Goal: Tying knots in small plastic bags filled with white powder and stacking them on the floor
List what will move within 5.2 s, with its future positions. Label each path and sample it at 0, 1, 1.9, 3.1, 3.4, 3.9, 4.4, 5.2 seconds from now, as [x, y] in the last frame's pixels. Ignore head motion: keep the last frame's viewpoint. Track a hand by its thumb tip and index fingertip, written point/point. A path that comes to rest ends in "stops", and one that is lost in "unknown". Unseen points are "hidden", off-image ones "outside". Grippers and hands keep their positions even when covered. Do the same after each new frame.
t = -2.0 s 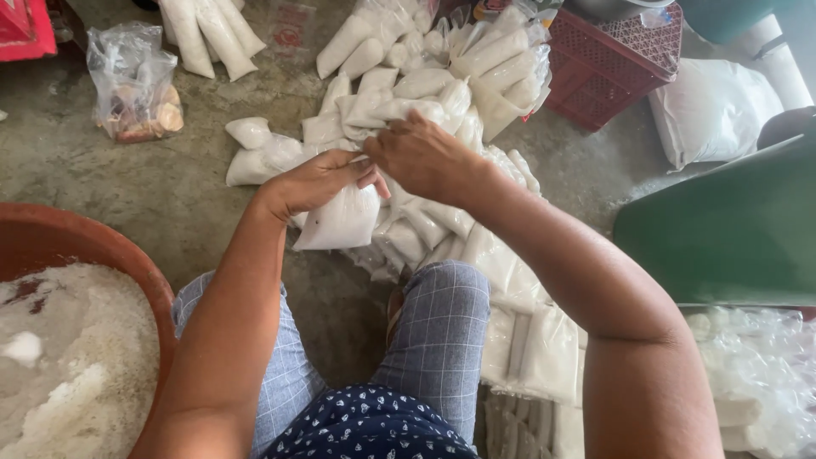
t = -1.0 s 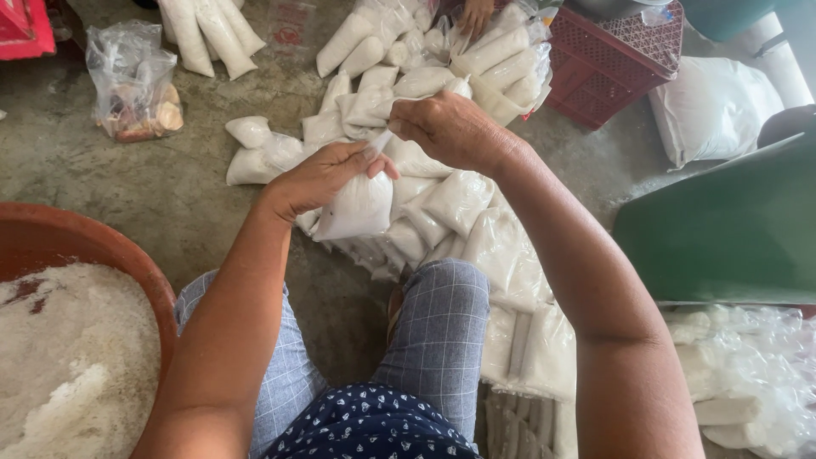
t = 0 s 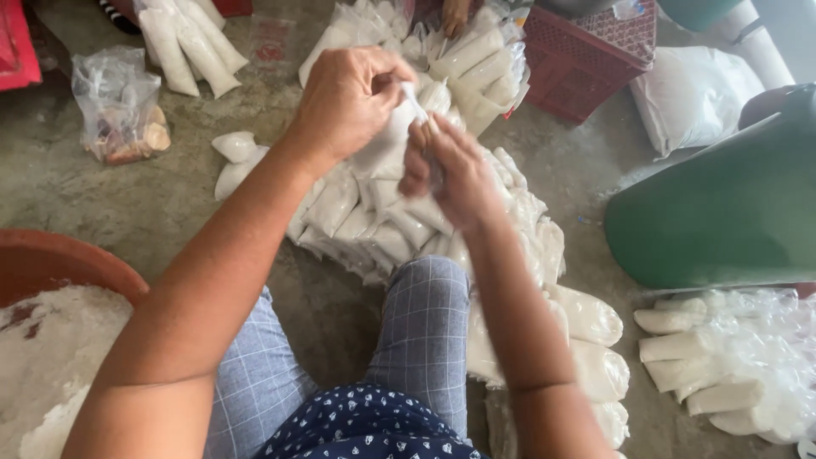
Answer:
small plastic bag of white powder: [389, 138] [417, 191] [413, 186] [410, 194] [410, 170] [352, 186] [318, 187] [297, 160]
left hand: [401, 81]/[416, 83] [420, 149]/[419, 149] [419, 158]/[419, 156] [416, 162]/[416, 160] [415, 186]/[417, 141] [353, 200]/[364, 155] [340, 191]/[333, 158] [321, 139]/[306, 135]
right hand: [426, 125]/[421, 148] [434, 161]/[429, 157] [425, 165]/[443, 146] [434, 168]/[434, 164] [431, 148]/[434, 143] [369, 89]/[367, 83] [338, 128]/[337, 121] [335, 145]/[335, 132]

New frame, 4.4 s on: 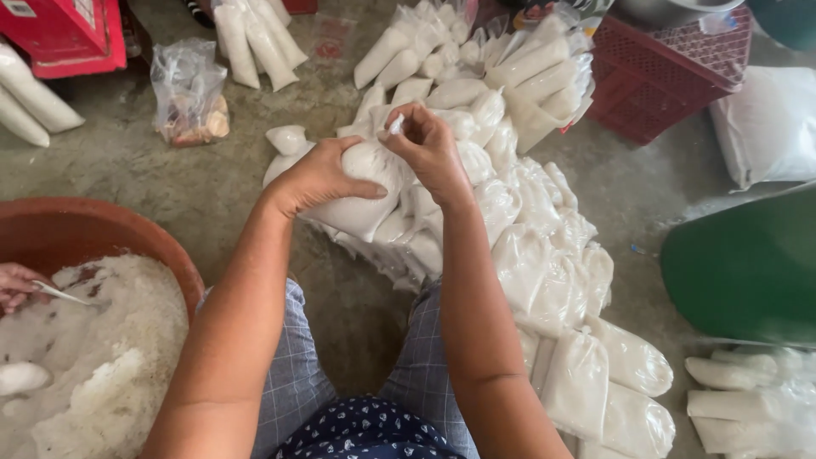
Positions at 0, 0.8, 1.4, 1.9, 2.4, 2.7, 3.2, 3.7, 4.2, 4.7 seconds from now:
small plastic bag of white powder: [361, 189] [343, 160] [344, 114] [357, 119] [362, 140] [392, 121] [340, 100] [330, 99] [362, 112] [364, 146]
left hand: [382, 195]/[378, 161] [369, 141]/[355, 135] [360, 140]/[343, 115] [358, 121]/[354, 105] [365, 117]/[365, 107] [341, 99]/[358, 123] [340, 88]/[310, 78] [310, 79]/[294, 78] [340, 94]/[334, 89] [365, 110]/[358, 128]
right hand: [387, 132]/[387, 125] [382, 148]/[384, 134] [358, 143]/[361, 136] [371, 129]/[366, 119] [379, 121]/[374, 109] [426, 114]/[420, 108] [455, 118]/[448, 114] [456, 122]/[446, 118] [410, 116]/[396, 113] [390, 116]/[376, 116]

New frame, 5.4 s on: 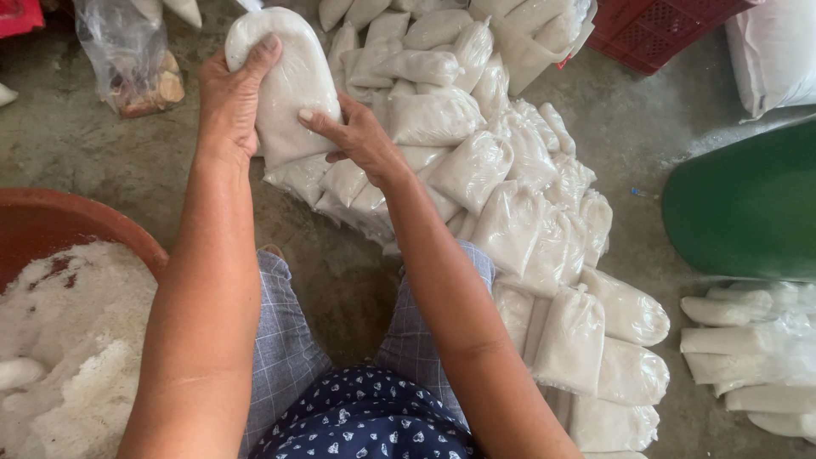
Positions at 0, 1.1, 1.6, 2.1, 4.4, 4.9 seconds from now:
small plastic bag of white powder: [288, 87] [319, 81] [284, 95] [264, 90] [591, 124] [547, 105]
left hand: [277, 41]/[271, 41] [312, 52]/[305, 57] [285, 54]/[263, 39] [258, 45]/[236, 28] unknown
right hand: [304, 112]/[304, 107] [344, 83]/[333, 84] [300, 112]/[302, 108] [300, 120]/[301, 116] [594, 130]/[611, 116] [559, 111]/[566, 94]

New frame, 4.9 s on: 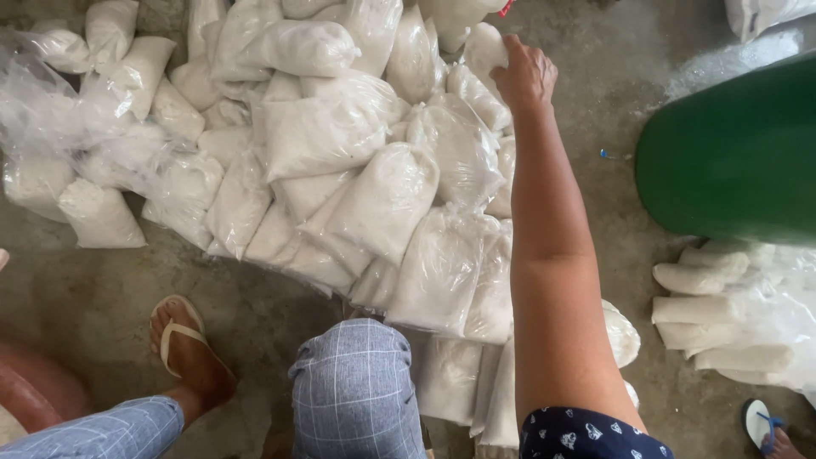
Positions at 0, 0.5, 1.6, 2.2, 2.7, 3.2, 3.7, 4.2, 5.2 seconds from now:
small plastic bag of white powder: [487, 61] [467, 81] [473, 86] [473, 86] [473, 86] [473, 86] [473, 86] [473, 86] hidden
small plastic bag of white powder: [38, 181] [38, 181] [38, 181] [47, 176] [30, 189] [32, 187] [13, 182] outside [328, 349]
right hand: [500, 70]/[508, 46] [500, 104]/[472, 89] [506, 218]/[494, 210] [500, 322]/[489, 309] [503, 328]/[494, 317] [490, 325]/[485, 318] [494, 337]/[489, 319] [288, 320]/[281, 282] [268, 313]/[257, 311]

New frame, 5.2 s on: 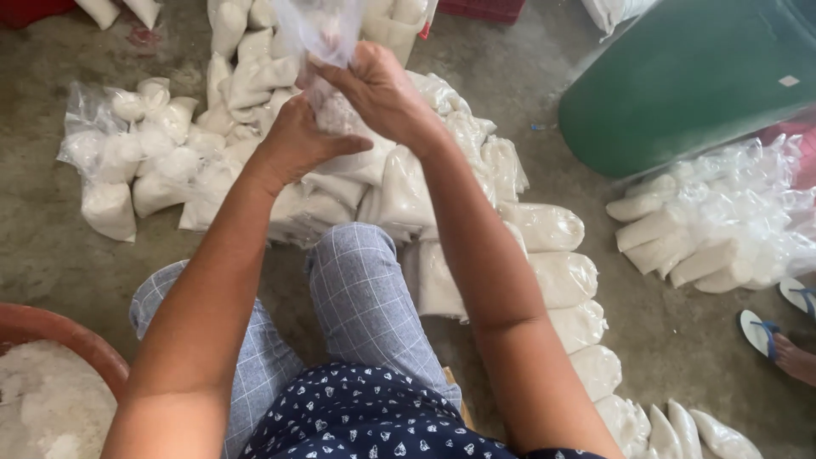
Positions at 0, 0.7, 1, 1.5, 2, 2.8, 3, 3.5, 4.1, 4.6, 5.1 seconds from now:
small plastic bag of white powder: [344, 128] [352, 138] [336, 136] [277, 134] [188, 102] [151, 79] [158, 83] [178, 99] [199, 126] [186, 136] [214, 138]
left hand: [373, 143]/[363, 97] [379, 115]/[377, 110] [332, 88]/[322, 110] [268, 72]/[286, 90] [123, 34]/[164, 51] [30, 63]/[62, 65] [31, 54]/[67, 60] [41, 33]/[96, 56] [162, 50]/[203, 80] [196, 75]/[219, 68] [192, 66]/[207, 107]
right hand: [314, 61]/[306, 92] [253, 3]/[256, 43] outside/[226, 24] outside outside [194, 104]/[201, 138] [200, 131]/[217, 152] [225, 79]/[228, 84] [102, 9]/[102, 42] outside/[68, 13] unknown

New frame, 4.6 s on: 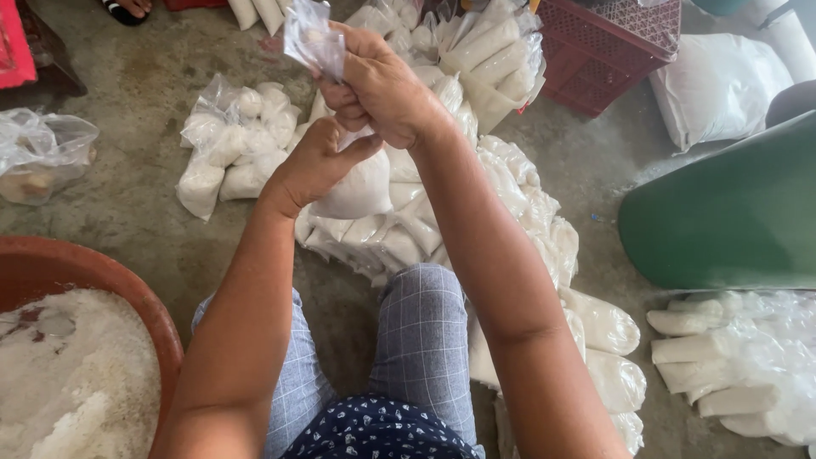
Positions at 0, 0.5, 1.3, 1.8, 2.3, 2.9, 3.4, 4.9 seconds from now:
small plastic bag of white powder: [353, 182] [370, 187] [365, 206] [530, 136] [462, 179] [451, 197] [454, 204] [475, 198]
left hand: [384, 137]/[395, 131] [380, 128]/[374, 161] [407, 175]/[396, 185] [513, 125]/[522, 130] [475, 158]/[477, 159] [458, 168]/[454, 168] [468, 178]/[469, 176] [489, 225]/[475, 169]

